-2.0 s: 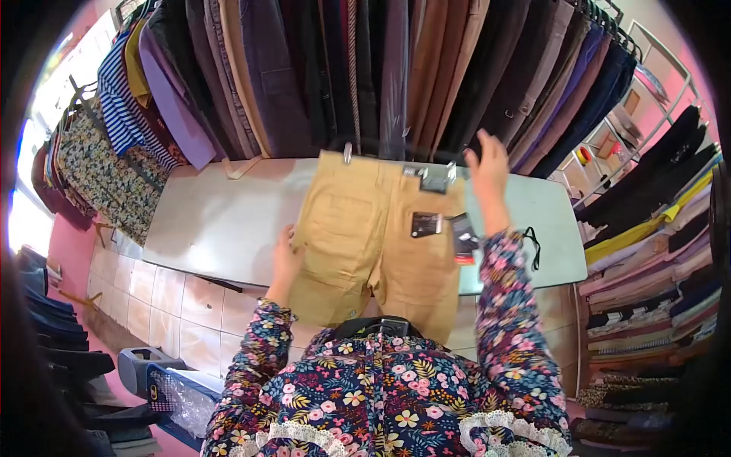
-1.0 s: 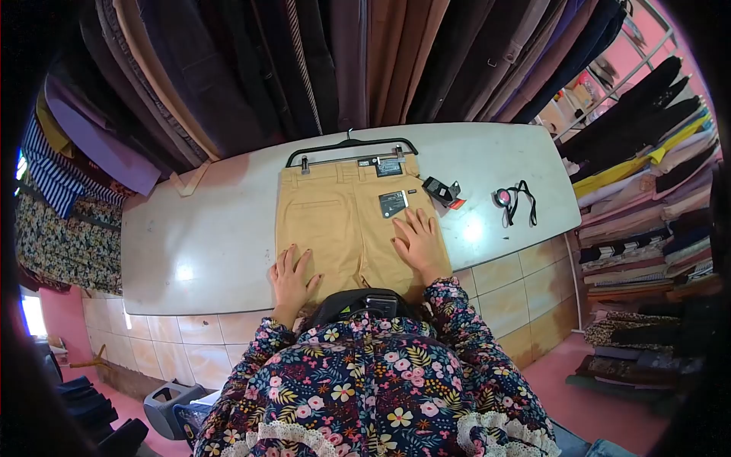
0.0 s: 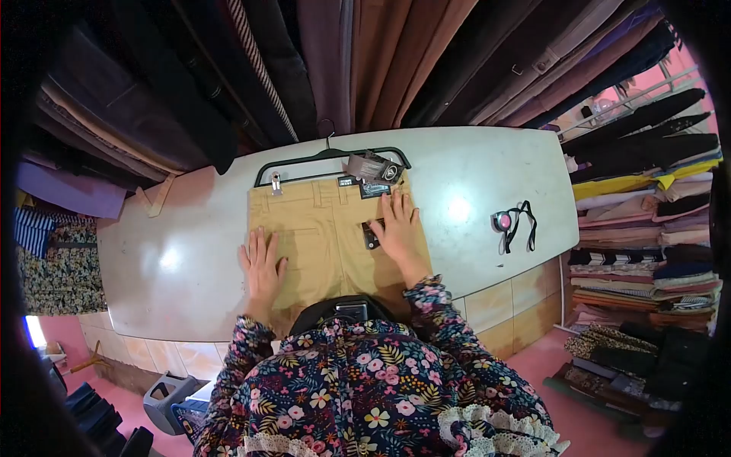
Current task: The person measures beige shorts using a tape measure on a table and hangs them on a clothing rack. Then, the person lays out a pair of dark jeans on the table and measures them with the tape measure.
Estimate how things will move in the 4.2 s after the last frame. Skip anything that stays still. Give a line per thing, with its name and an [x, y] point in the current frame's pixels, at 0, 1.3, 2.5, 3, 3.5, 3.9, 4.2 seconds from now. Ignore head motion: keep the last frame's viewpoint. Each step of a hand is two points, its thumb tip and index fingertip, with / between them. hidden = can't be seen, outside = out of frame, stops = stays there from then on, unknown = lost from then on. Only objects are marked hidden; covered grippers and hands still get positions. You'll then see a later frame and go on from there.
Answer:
round black tape measure with lanyard: [503, 221] [307, 234] [283, 225] [291, 222] [310, 221] [327, 218] [346, 215]
left hand: [282, 260]/[272, 234] [283, 236]/[289, 235] [259, 240]/[253, 226] stops
right hand: [379, 218]/[387, 198] [295, 244]/[290, 228] [281, 231]/[282, 219] [286, 229]/[287, 218] [304, 226]/[304, 215] [320, 224]/[319, 213] [340, 222]/[339, 209]

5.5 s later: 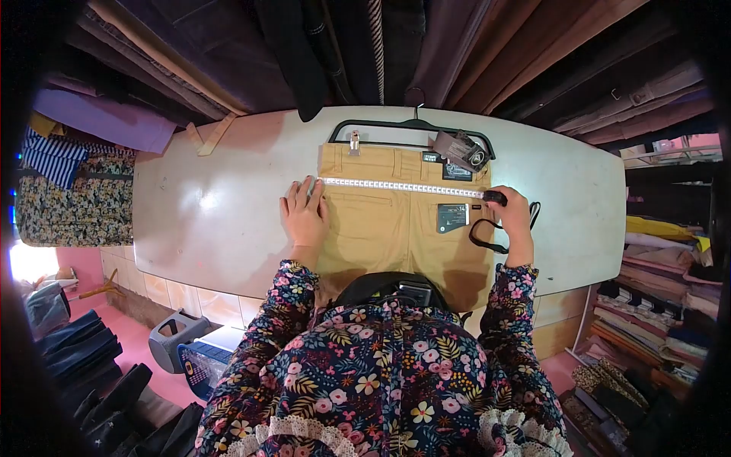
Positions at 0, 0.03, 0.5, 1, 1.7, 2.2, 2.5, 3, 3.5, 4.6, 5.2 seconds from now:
beige shorts on a black clip hanger: [404, 217] [404, 217] [404, 217] [404, 217] [404, 217] [404, 217] [401, 216] [417, 228] [423, 145] [408, 224] [369, 166]
round black tape measure with lanyard: [495, 197] [496, 197] [503, 197] [505, 197] [504, 205] [535, 231] [536, 283] [499, 287] [573, 299] [535, 262] [546, 264]
left hand: [321, 200]/[319, 183] [321, 200]/[320, 183] [320, 200]/[319, 183] [320, 201]/[318, 184] [318, 206]/[316, 190] [359, 165]/[355, 139] [383, 138]/[373, 122] [408, 137]/[392, 127] [268, 206]/[280, 216] [291, 202]/[291, 194] [233, 141]/[232, 132]
right hand: [489, 204]/[492, 191] [490, 204]/[493, 191] [498, 205]/[498, 192] [499, 206]/[498, 193] [499, 213]/[497, 199] [528, 236]/[533, 226] [525, 285]/[527, 279] [496, 289]/[501, 279] [571, 294]/[572, 290] [541, 259]/[536, 253] [545, 259]/[546, 252]

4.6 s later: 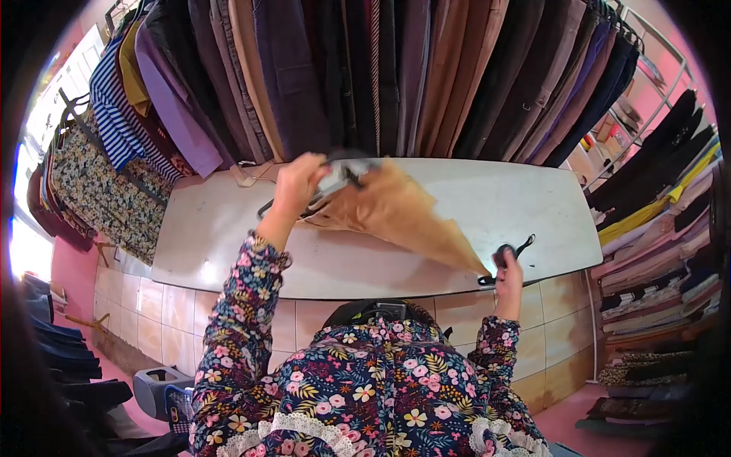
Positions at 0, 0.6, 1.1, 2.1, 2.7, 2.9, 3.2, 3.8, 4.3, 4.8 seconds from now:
beige shorts on a black clip hanger: [388, 211] [363, 210] [372, 231] stops
round black tape measure with lanyard: [505, 255] [509, 243] [439, 235] [446, 259] [425, 250] [424, 251] [423, 251] [425, 254] [431, 267] [437, 284]
left hand: [321, 166]/[322, 159] [269, 175]/[268, 172] [328, 255]/[320, 233] [398, 246]/[407, 220] [416, 233]/[413, 235] [414, 219]/[412, 216] [411, 221]/[414, 218] [409, 228]/[416, 219] stops
right hand: [507, 248]/[503, 249] [505, 238]/[506, 236] [434, 232]/[437, 232] [440, 254]/[443, 256] [421, 248]/[430, 245] [421, 251]/[429, 250] [419, 251]/[428, 252] [421, 254]/[430, 255] [426, 267]/[435, 269] [431, 286]/[441, 285]

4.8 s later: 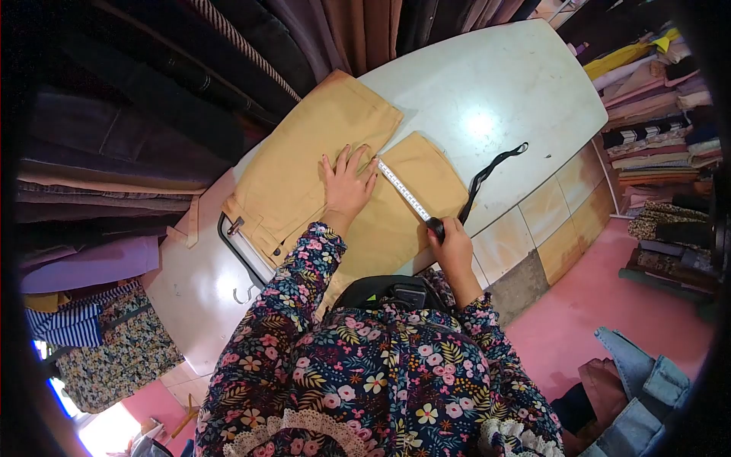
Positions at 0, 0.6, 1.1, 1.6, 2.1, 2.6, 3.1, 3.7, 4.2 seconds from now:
round black tape measure with lanyard: [435, 227] [449, 246] [447, 245] [446, 244] [419, 228] [344, 257] [333, 245] stops
left hand: [372, 176]/[375, 161] [371, 177]/[374, 161] [371, 177]/[374, 161] [370, 180]/[373, 164] [306, 267]/[303, 253] [329, 270]/[335, 263] [298, 275]/[295, 275] [309, 278]/[305, 273] [316, 282]/[301, 272]
right hand: [430, 231]/[441, 225] [444, 250]/[452, 241] [442, 248]/[449, 238] [442, 247]/[449, 239] [412, 235]/[415, 221] [344, 265]/[334, 258] [331, 253]/[325, 247] [335, 250]/[329, 243] [332, 249]/[328, 241]

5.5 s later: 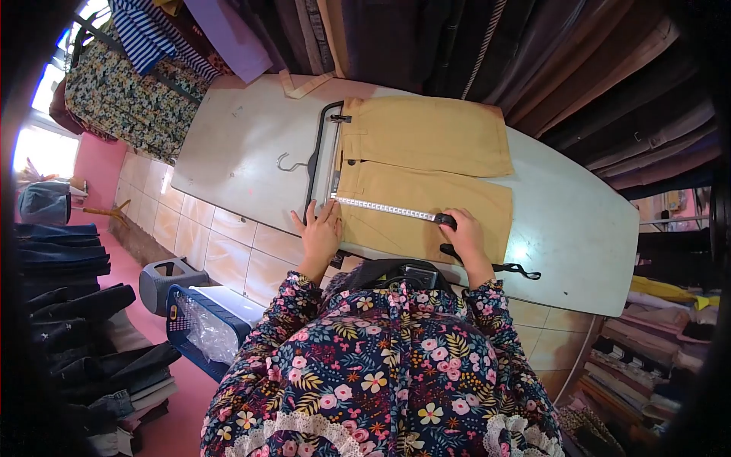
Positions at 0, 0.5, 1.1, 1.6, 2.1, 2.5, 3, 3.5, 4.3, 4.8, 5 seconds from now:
beige shorts on a black clip hanger: [420, 174] [420, 174] [420, 174] [420, 174] [420, 174] [420, 174] [420, 174] [412, 174] [434, 184] [461, 167] [512, 181]
round black tape measure with lanyard: [445, 221] [472, 227] [509, 236] [518, 239] [520, 239] [522, 240] [521, 238] [503, 267] [583, 237] stops
right hand: [442, 226]/[446, 214] [468, 233]/[472, 221] [503, 241]/[508, 230] [511, 244]/[515, 233] [513, 247]/[515, 234] [514, 247]/[514, 235] [514, 246]/[515, 234] [498, 275]/[499, 259] [539, 212]/[548, 195] [509, 220]/[504, 202] [591, 264]/[586, 244]

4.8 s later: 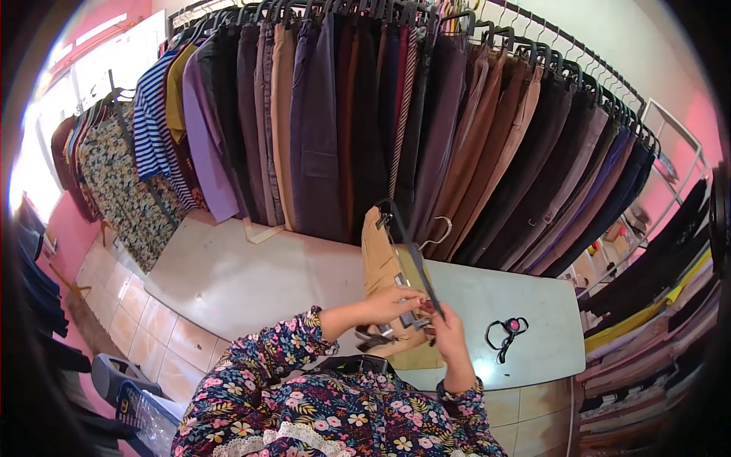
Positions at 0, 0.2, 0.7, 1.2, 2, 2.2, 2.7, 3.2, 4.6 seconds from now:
beige shorts on a black clip hanger: [394, 291] [433, 293] [528, 280] [477, 210] [496, 148] [501, 154] [513, 160] [476, 148] [479, 124]
left hand: [416, 301]/[423, 296] [413, 242]/[424, 234] [394, 153]/[412, 140] [362, 149]/[366, 139] [282, 304]/[281, 289] [277, 309]/[275, 295] [276, 306]/[275, 292] unknown
right hand: [432, 313]/[426, 303] [495, 313]/[488, 305] [636, 319]/[636, 295] [542, 68]/[526, 64] [483, 2]/[478, 6] [500, 14]/[495, 16] [513, 32]/[507, 31] [484, 15]/[481, 17] outside

